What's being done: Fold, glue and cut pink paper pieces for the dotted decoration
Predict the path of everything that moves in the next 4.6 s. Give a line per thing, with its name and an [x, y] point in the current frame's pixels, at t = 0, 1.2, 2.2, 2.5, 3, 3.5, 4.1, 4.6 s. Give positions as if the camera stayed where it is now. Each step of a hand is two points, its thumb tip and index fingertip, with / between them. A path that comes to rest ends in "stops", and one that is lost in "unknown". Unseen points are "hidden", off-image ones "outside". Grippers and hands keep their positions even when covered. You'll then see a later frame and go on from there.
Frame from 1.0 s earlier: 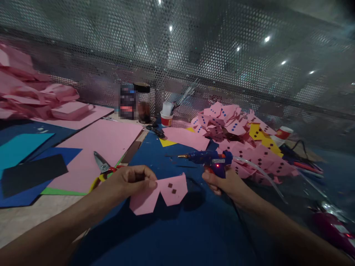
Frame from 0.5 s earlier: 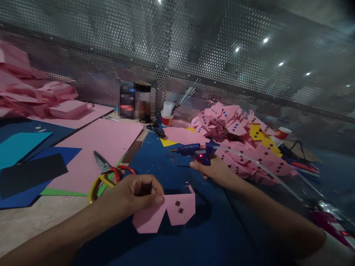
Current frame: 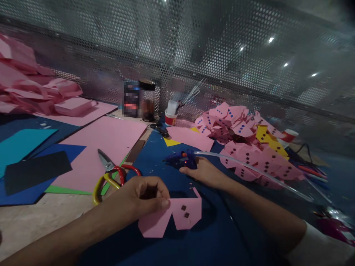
pink paper glasses cutout: [171, 213] [170, 209] [162, 176] stops
blue hot glue gun: [185, 160] [186, 158] [225, 185] [222, 193] [219, 197] [216, 197] [214, 197] [216, 200]
left hand: [172, 201]/[165, 205] [173, 198]/[165, 202] [163, 169]/[154, 173] stops
right hand: [181, 168]/[181, 165] [181, 166]/[182, 163] [215, 195]/[216, 193] [212, 201]/[221, 202] [219, 205]/[218, 202] [220, 208]/[215, 201] [219, 207]/[215, 202] [219, 209]/[216, 204]

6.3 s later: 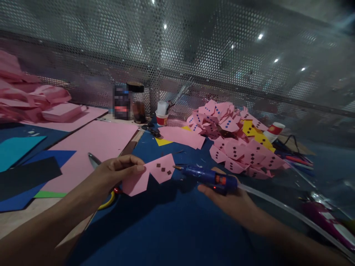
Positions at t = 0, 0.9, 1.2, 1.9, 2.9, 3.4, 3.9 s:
pink paper glasses cutout: [150, 173] [179, 189] [188, 177] [183, 180] [177, 165] stops
blue hot glue gun: [211, 178] [214, 163] [224, 156] [213, 157] [198, 180] [196, 183] [196, 183]
left hand: [148, 166]/[143, 171] [178, 179]/[173, 182] [174, 168]/[171, 172] [166, 173]/[165, 177] [163, 164]/[161, 168] stops
right hand: [200, 187]/[206, 188] [201, 176]/[203, 179] [209, 165]/[211, 169] [202, 168]/[204, 170] [192, 185]/[198, 186] [195, 187]/[196, 185] [197, 187]/[196, 186]

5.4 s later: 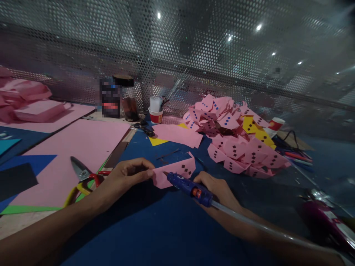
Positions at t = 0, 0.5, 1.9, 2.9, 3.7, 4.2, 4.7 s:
pink paper glasses cutout: [174, 171] [173, 171] [173, 171] [173, 170] [177, 201] [179, 214] [179, 212]
blue hot glue gun: [191, 189] [191, 189] [191, 190] [196, 183] [205, 155] [193, 150] [188, 154]
left hand: [156, 171]/[155, 175] [156, 171]/[155, 175] [156, 171]/[155, 175] [156, 171]/[155, 175] [154, 198]/[152, 205] [156, 208]/[154, 214] [155, 207]/[154, 214]
right hand: [196, 194]/[196, 193] [197, 196]/[197, 193] [197, 196]/[200, 194] [195, 190]/[201, 194] [195, 166]/[204, 176] [184, 160]/[192, 166] [181, 163]/[186, 165]

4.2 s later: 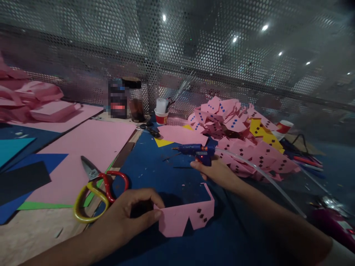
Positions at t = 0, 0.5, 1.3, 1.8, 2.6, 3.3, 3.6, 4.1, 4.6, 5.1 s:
pink paper glasses cutout: [186, 217] [186, 215] [186, 216] [186, 216] [182, 202] [168, 179] [170, 178] [171, 179] stops
blue hot glue gun: [200, 152] [194, 156] [180, 159] [180, 159] [192, 151] [212, 183] [202, 193] [198, 198] stops
left hand: [164, 210]/[162, 216] [163, 209]/[161, 216] [164, 208]/[161, 215] [163, 209]/[161, 217] [160, 197]/[159, 203] [152, 177]/[151, 183] [151, 177]/[150, 182] [152, 179]/[151, 185] [153, 180]/[151, 187] [152, 182]/[151, 188]
right hand: [191, 162]/[198, 168] [187, 165]/[192, 167] [178, 166]/[179, 160] [177, 165]/[178, 159] [184, 160]/[190, 164] [199, 192]/[207, 192] [202, 203]/[201, 199] [205, 209]/[199, 201] [207, 208]/[199, 200] [209, 208]/[198, 199]

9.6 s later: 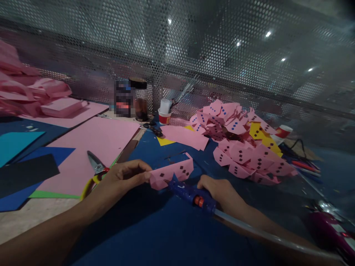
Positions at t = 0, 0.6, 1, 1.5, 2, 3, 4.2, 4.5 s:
blue hot glue gun: [194, 197] [194, 197] [193, 195] [195, 194] [193, 194] [192, 193] [205, 172] [206, 166]
right hand: [205, 203]/[201, 196] [204, 203]/[201, 196] [206, 203]/[201, 195] [201, 202]/[203, 197] [198, 205]/[201, 198] [199, 198]/[203, 198] [192, 189]/[201, 194] [200, 182]/[204, 190]

